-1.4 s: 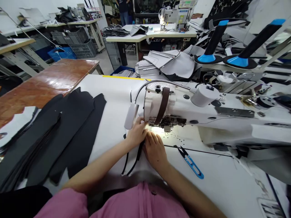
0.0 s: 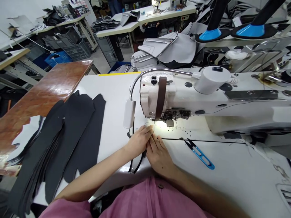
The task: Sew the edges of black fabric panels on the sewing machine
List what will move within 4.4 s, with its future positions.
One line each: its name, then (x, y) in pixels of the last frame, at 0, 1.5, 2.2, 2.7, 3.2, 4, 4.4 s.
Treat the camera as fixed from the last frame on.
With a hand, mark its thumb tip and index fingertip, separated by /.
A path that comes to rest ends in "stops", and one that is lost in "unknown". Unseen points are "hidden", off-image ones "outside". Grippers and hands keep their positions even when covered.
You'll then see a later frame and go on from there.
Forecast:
grey-backed fabric panel with black edges: (137, 128) (139, 118) (139, 113) (139, 104) (125, 104) (121, 105) (131, 96)
left hand: (149, 136)/(153, 133) (147, 129)/(153, 127) (147, 127)/(151, 128) (144, 122)/(147, 121) unknown
right hand: (149, 149)/(146, 139) (147, 144)/(148, 130) (149, 140)/(148, 131) (167, 129)/(163, 124) (159, 134)/(152, 135) (161, 132)/(155, 134) (155, 135)/(151, 135)

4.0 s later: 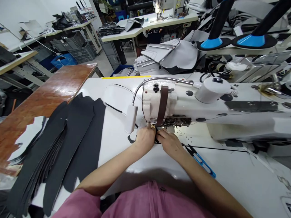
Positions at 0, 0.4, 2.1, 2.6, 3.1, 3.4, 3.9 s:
grey-backed fabric panel with black edges: (124, 109) (133, 100) hidden (97, 142) hidden hidden hidden
black fabric panel with orange piping: hidden hidden outside hidden (106, 170) (114, 163) (121, 169)
plain black fabric panel: (73, 142) (73, 142) (73, 142) (73, 142) (73, 142) (77, 139) (91, 148)
right hand: (162, 137)/(156, 138) (156, 140)/(152, 139) outside unknown

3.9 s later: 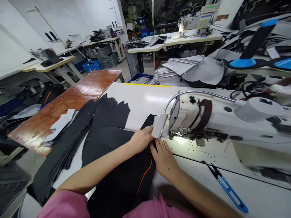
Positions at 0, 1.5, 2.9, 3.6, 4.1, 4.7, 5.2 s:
black fabric panel with orange piping: (136, 173) (148, 177) (145, 171) (144, 168) (150, 160) (156, 137) (156, 128)
plain black fabric panel: (111, 145) (131, 142) (133, 136) (131, 143) hidden hidden hidden
left hand: (149, 136)/(155, 132) (167, 146)/(170, 146) (171, 145)/(168, 144) (167, 146)/(169, 143) (168, 147)/(170, 144) (164, 147)/(170, 143) (167, 142)/(168, 143)
right hand: (156, 153)/(151, 142) (168, 164)/(163, 150) (167, 165)/(164, 156) (168, 165)/(166, 156) (169, 165)/(165, 158) (161, 172)/(166, 157) (163, 168)/(166, 151)

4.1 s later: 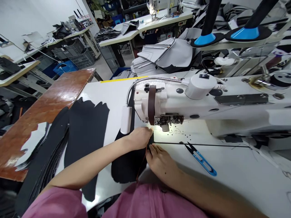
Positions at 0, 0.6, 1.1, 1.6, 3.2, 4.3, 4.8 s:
black fabric panel with orange piping: (132, 154) (136, 131) (135, 122) (136, 119) (122, 138) hidden hidden
left hand: (148, 138)/(150, 134) (144, 139)/(150, 134) (147, 134)/(149, 134) (148, 127)/(150, 130) (122, 116)/(124, 114) (40, 144)/(43, 142) (31, 145)/(31, 142)
right hand: (151, 154)/(147, 149) (145, 162)/(147, 147) (147, 158)/(147, 141) (146, 163)/(141, 145) (135, 142)/(132, 129) unknown

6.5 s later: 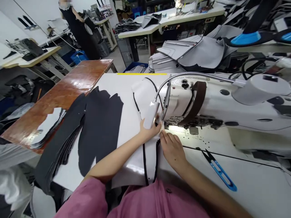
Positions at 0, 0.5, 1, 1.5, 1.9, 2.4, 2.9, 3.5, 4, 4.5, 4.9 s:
black fabric panel with orange piping: (149, 130) (154, 132) (155, 132) (156, 132) (155, 132) (155, 132) (155, 122) (155, 118) (157, 107) (156, 107) (142, 108)
small grey and black fabric piece: (154, 123) (155, 124) (161, 127) (157, 127) (155, 131) (153, 132) (153, 128) (150, 122) (148, 118) (147, 122) (147, 126)
left hand: (160, 122)/(160, 117) (164, 122)/(163, 123) (158, 127)/(160, 119) (168, 132)/(170, 133) (166, 137)/(167, 137) (166, 141)/(169, 138) (162, 132)/(166, 133) (163, 129)/(166, 131) (163, 132)/(167, 131) unknown
right hand: (166, 140)/(161, 134) (169, 140)/(165, 133) (168, 142)/(164, 134) (167, 153)/(162, 143) (168, 153)/(163, 143) (168, 153)/(162, 145) (164, 148)/(163, 134) (166, 143)/(163, 134) unknown

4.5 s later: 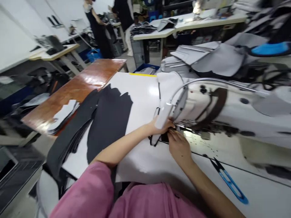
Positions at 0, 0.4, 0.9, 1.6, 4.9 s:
black fabric panel with orange piping: (166, 109) (153, 108) (149, 106) (147, 106) hidden
small grey and black fabric piece: (157, 123) (155, 126) (153, 131) (152, 132) hidden
right hand: (172, 138)/(168, 133) (179, 144)/(171, 140) (182, 145)/(176, 146) (184, 143)/(177, 142) (155, 152)/(150, 141)

